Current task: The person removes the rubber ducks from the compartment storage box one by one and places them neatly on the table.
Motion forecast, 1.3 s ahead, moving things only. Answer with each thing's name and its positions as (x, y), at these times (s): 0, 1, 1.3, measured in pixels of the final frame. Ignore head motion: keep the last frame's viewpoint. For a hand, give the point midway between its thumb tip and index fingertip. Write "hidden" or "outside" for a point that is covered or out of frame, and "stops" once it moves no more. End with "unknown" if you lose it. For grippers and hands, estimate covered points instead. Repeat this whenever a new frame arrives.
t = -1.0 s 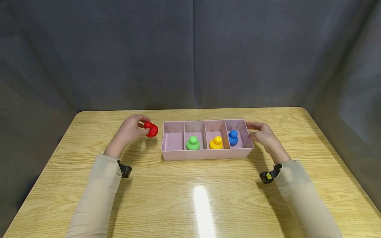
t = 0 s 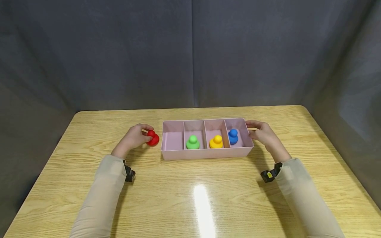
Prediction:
left hand: (156, 132) (159, 125) (172, 122)

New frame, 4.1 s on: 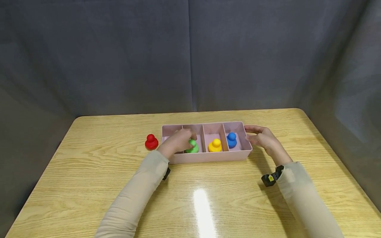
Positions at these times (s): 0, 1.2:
green rubber duck: (193, 147) (192, 137)
left hand: (195, 142) (193, 133)

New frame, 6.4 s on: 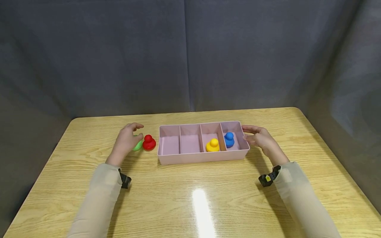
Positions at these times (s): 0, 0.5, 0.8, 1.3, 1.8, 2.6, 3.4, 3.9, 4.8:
left hand: (146, 129) (156, 127) (167, 127) (190, 130) (203, 134) (215, 135) (217, 138) stops

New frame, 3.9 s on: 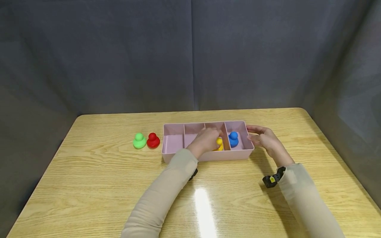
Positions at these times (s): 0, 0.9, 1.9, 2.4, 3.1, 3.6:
yellow rubber duck: (220, 144) (221, 144) (220, 136) (212, 137) (187, 133) (166, 130)
left hand: (220, 139) (221, 140) (220, 133) (212, 132) (188, 128) (167, 125)

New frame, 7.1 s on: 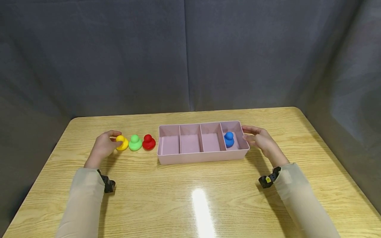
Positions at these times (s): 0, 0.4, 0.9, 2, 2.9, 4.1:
left hand: (127, 137) (127, 137) (126, 136) (157, 124) (197, 128) (222, 131)

